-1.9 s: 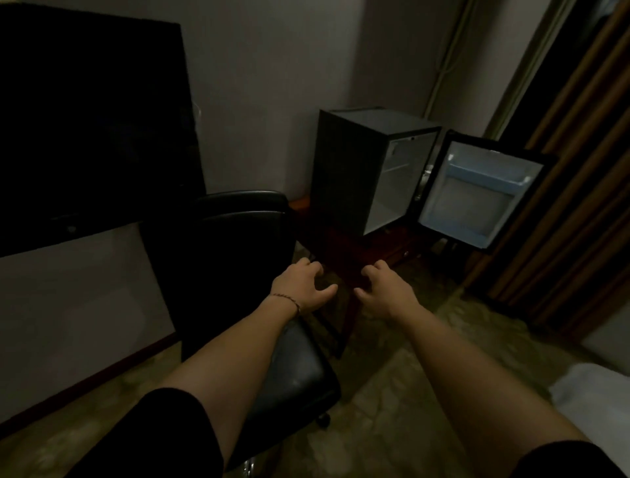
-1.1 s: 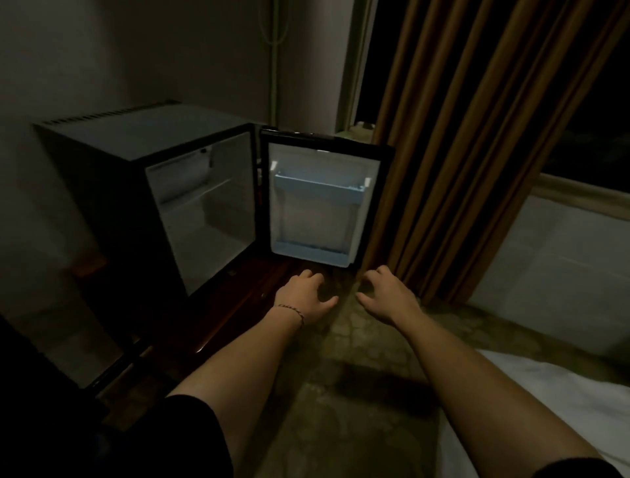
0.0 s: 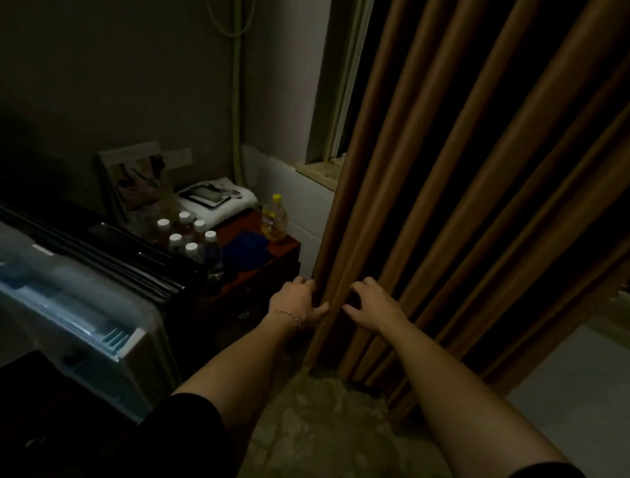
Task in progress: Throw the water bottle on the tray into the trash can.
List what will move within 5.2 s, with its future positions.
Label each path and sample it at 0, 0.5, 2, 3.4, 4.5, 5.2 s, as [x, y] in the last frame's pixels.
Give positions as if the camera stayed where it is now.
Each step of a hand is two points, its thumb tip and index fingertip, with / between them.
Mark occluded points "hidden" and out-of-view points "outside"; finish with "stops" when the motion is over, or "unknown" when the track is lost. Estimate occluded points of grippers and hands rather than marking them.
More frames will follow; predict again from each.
clear water bottle with white cap: [164, 235] [164, 235] [176, 249] [277, 289] outside hidden
clear water bottle with white cap: [185, 227] [185, 227] [184, 234] [307, 260] outside hidden
left hand: [330, 302]/[314, 291] [261, 235]/[242, 235] [171, 224]/[164, 220] [272, 266]/[261, 260] outside unknown
right hand: [343, 304]/[351, 286] [282, 236]/[281, 226] [183, 221]/[179, 220] [291, 249]/[288, 244] outside unknown

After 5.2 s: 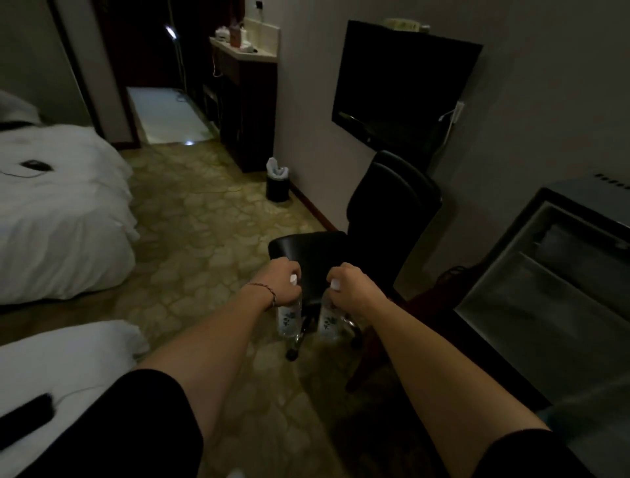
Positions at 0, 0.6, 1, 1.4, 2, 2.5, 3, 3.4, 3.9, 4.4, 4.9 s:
clear water bottle with white cap: [289, 312] [241, 184] [239, 141] [245, 117] [266, 115] [273, 147] hidden hidden hidden hidden hidden
clear water bottle with white cap: [330, 315] [267, 186] [260, 142] [259, 117] [277, 116] [278, 147] hidden hidden hidden hidden hidden
left hand: [298, 288]/[300, 282] [246, 170]/[247, 169] [243, 129]/[243, 128] [247, 108]/[248, 108] [268, 110]/[268, 110] [275, 143]/[275, 143] [275, 165]/[275, 165] [274, 137]/[274, 137] [279, 97]/[278, 98] [290, 101]/[294, 104] [298, 137]/[309, 141]
right hand: [328, 290]/[325, 277] [268, 169]/[269, 171] [260, 129]/[262, 130] [261, 109]/[262, 110] [278, 110]/[279, 111] [279, 143]/[280, 143] [276, 167]/[277, 167] [277, 141]/[280, 141] [280, 101]/[285, 102] [291, 104]/[301, 106] [296, 137]/[304, 140]

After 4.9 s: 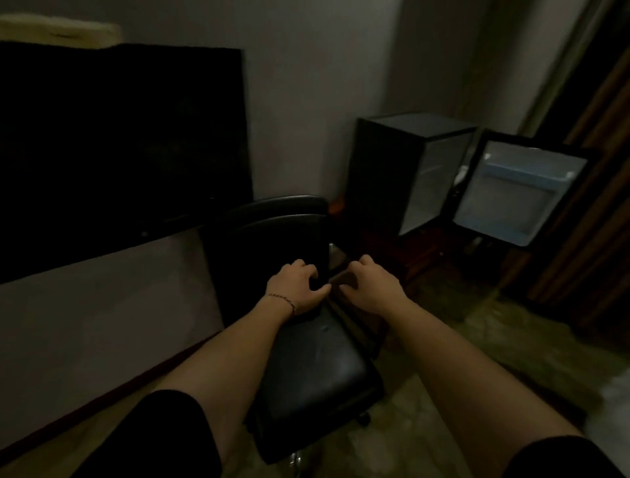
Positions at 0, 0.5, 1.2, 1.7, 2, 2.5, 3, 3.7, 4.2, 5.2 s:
clear water bottle with white cap: hidden hidden hidden hidden [474, 181] [474, 181] [474, 181] [476, 182] [503, 173] [571, 196]
left hand: [331, 285]/[317, 276] [520, 264]/[500, 257] outside/[615, 227] [615, 198]/[597, 198] [581, 179]/[564, 180] [500, 166]/[489, 167] [484, 171]/[471, 172] [474, 179]/[461, 180] [499, 169]/[486, 171] [573, 200]/[557, 203]
right hand: [339, 286]/[347, 274] [534, 269]/[541, 260] outside outside [593, 177]/[592, 173] [512, 165]/[503, 161] [487, 170]/[480, 168] [478, 176]/[473, 176] [504, 166]/[499, 164] [572, 188]/[566, 187]

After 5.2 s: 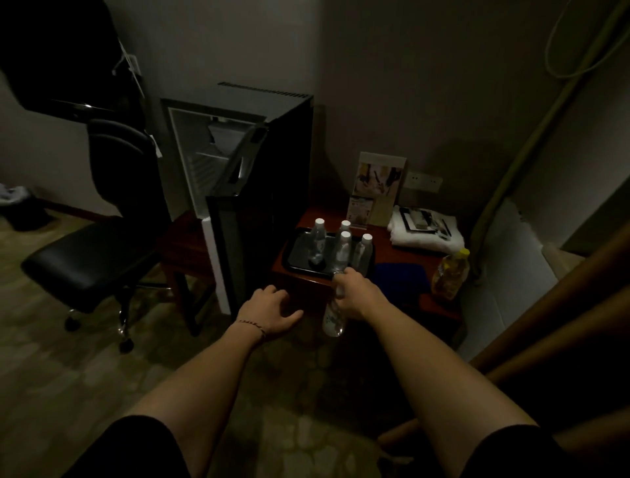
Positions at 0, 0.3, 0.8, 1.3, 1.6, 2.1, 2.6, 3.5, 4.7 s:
clear water bottle with white cap: [335, 314] [255, 344] [163, 271] [91, 219] [35, 185] [7, 155] outside outside hidden
left hand: [302, 311]/[288, 296] [215, 329]/[203, 315] [139, 264]/[128, 263] [55, 209]/[48, 209] outside outside outside outside outside
right hand: [335, 298]/[333, 289] [257, 330]/[250, 311] [157, 256]/[152, 247] [82, 201]/[77, 197] [27, 169]/[26, 166] outside/[0, 143] outside outside outside

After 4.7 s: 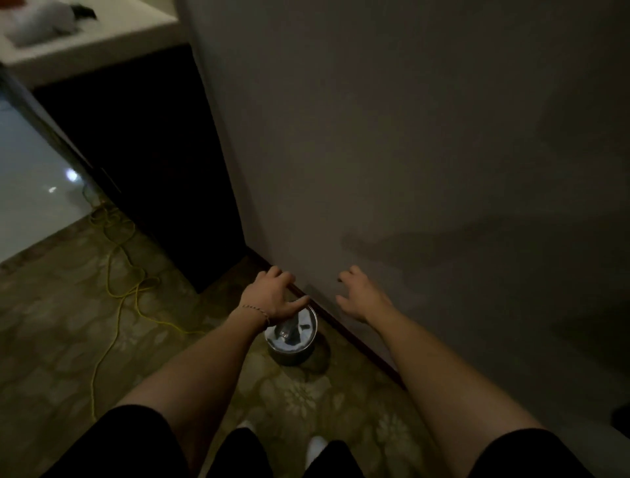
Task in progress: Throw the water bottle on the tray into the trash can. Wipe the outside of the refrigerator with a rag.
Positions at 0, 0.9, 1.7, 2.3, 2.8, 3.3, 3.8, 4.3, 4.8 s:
left hand: [310, 295]/[295, 275] outside unknown
right hand: [336, 295]/[339, 281] outside unknown

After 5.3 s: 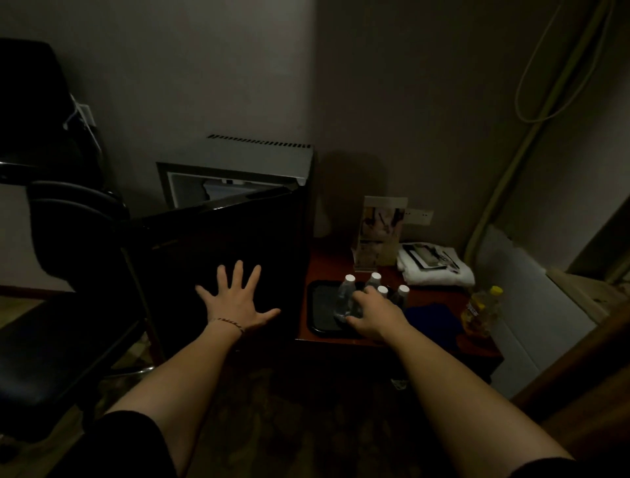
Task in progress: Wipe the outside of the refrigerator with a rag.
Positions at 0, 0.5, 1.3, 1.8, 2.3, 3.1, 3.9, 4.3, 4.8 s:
mini fridge door: [222, 276] [213, 260] [238, 253] stops
blue rag: [433, 324] [433, 324] [433, 324] [433, 321] [431, 290] [260, 154] [241, 152] [271, 150] [247, 157]
left hand: [280, 309]/[255, 264] [284, 288]/[273, 248] [415, 278]/[395, 255] [405, 276]/[383, 260] [407, 244]/[382, 232] [242, 193]/[222, 160] [221, 184]/[212, 152] [215, 183]/[211, 152] [198, 180]/[195, 150]
right hand: [345, 317]/[350, 301] [331, 301]/[339, 288] [436, 316]/[440, 304] [409, 327]/[412, 308] [423, 275]/[426, 268] [259, 164]/[259, 146] [227, 161]/[225, 152] [248, 145]/[259, 145] [229, 164]/[234, 154]

